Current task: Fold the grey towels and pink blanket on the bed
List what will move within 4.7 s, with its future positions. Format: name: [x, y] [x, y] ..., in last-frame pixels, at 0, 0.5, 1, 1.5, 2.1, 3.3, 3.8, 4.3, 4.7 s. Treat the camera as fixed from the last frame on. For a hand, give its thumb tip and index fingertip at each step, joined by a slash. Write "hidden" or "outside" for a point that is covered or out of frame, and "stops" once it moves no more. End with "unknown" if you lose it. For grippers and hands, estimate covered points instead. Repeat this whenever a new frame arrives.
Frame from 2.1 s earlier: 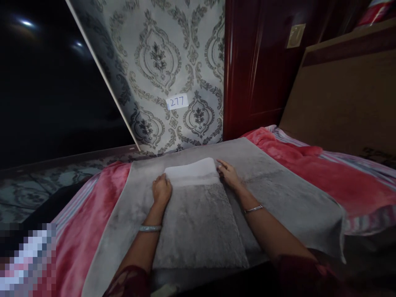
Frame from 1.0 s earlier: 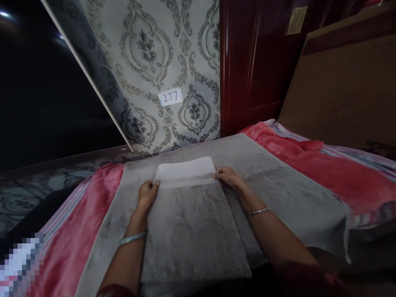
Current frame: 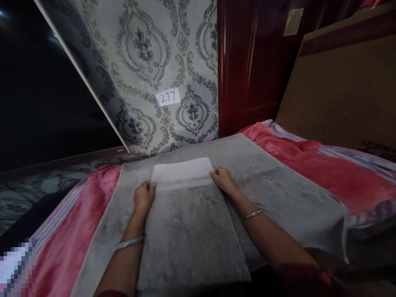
left hand: [154, 184]/[153, 186] [155, 185]/[153, 188] [153, 182]/[156, 182] [156, 176]/[156, 180] [154, 176]/[156, 181] [155, 174]/[156, 175] [156, 177]/[155, 178] [151, 193]/[151, 190] [152, 199]/[150, 199]
right hand: [211, 172]/[212, 176] [211, 171]/[211, 175] [209, 164]/[210, 173] [209, 166]/[208, 169] [211, 164]/[209, 169] [209, 166]/[207, 165] [208, 167]/[208, 166] [212, 174]/[209, 174] [215, 189]/[215, 189]

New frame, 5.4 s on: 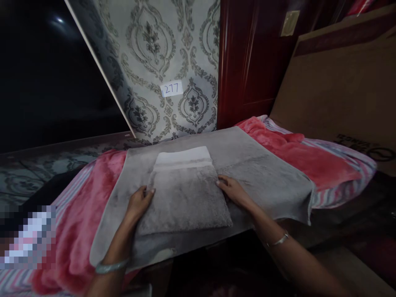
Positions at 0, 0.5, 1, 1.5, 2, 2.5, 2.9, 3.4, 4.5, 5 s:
small grey towel with white band: [185, 188] [185, 189] [185, 189] [183, 189] [184, 189] [184, 189] [183, 190] [178, 202] [190, 191] [191, 190]
left hand: [153, 190]/[150, 188] [149, 202]/[145, 196] [147, 206]/[142, 198] [181, 233]/[181, 214] [180, 227]/[190, 212] [177, 230]/[191, 226] [181, 217]/[178, 212] [159, 228]/[152, 217] unknown
right hand: [216, 182]/[213, 179] [216, 195]/[216, 179] [214, 196]/[216, 178] [217, 203]/[213, 184] [215, 190]/[210, 179] [214, 191]/[208, 177] [207, 173]/[204, 165] [209, 174]/[206, 166] [243, 180]/[240, 177] [224, 165]/[221, 156]

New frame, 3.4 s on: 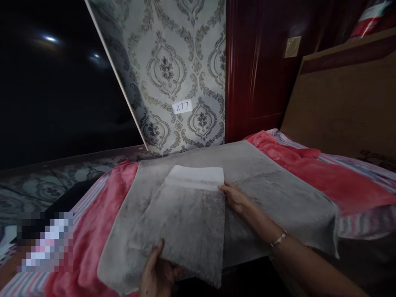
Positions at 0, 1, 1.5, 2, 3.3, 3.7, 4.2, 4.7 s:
small grey towel with white band: [186, 216] [198, 205] [199, 204] [200, 199] [200, 190] [199, 189] [194, 204] [193, 203]
right hand: [217, 189]/[215, 180] [254, 198]/[250, 194] [232, 180]/[230, 170] [237, 199]/[234, 189] [241, 198]/[242, 194] [234, 194]/[236, 188] [238, 212]/[232, 205] [222, 191]/[216, 196]

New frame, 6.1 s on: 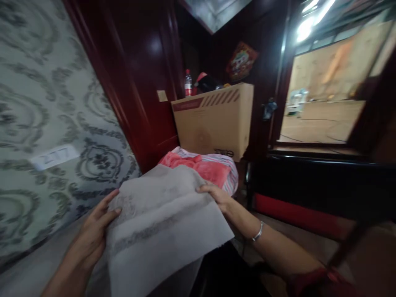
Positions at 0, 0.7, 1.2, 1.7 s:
small grey towel with white band: [162, 214] [327, 162] [334, 165] [338, 166]
left hand: [126, 206]/[121, 191] [268, 154]/[266, 140] [272, 152]/[274, 142] [285, 152]/[285, 144]
right hand: [198, 193]/[190, 182] [375, 162]/[373, 151] [389, 168]/[393, 159] outside

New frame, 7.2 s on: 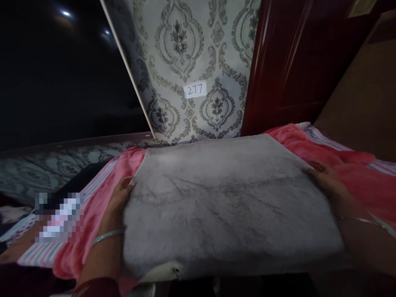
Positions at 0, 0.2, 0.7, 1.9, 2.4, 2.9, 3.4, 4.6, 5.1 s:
large plain grey towel: [220, 190] [223, 190] [221, 190] [217, 187] [215, 187] [215, 187] [215, 188] [212, 192] [219, 222]
left hand: [138, 181]/[134, 178] [140, 186]/[139, 183] [141, 190]/[141, 183] [126, 186]/[127, 187] [120, 185]/[122, 185] [124, 190]/[124, 191] [124, 192]/[124, 194] [132, 196]/[135, 194] [91, 192]/[96, 190]

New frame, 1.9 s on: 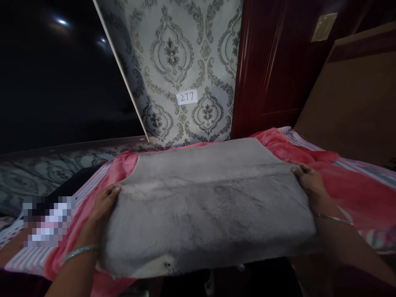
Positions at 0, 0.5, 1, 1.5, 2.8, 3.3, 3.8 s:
large plain grey towel: [207, 186] [205, 185] [206, 186] [205, 187] [203, 191] [206, 215] [204, 214]
left hand: [121, 187]/[123, 188] [115, 186]/[117, 187] [119, 191]/[119, 193] [120, 193]/[119, 196] [127, 197]/[130, 196] [87, 192]/[92, 191] [89, 146]/[89, 145]
right hand: [291, 168]/[289, 165] [296, 166]/[298, 165] [296, 167]/[297, 166] [292, 168]/[293, 167] [277, 175]/[274, 175] [323, 162]/[319, 164] [319, 133]/[316, 137]

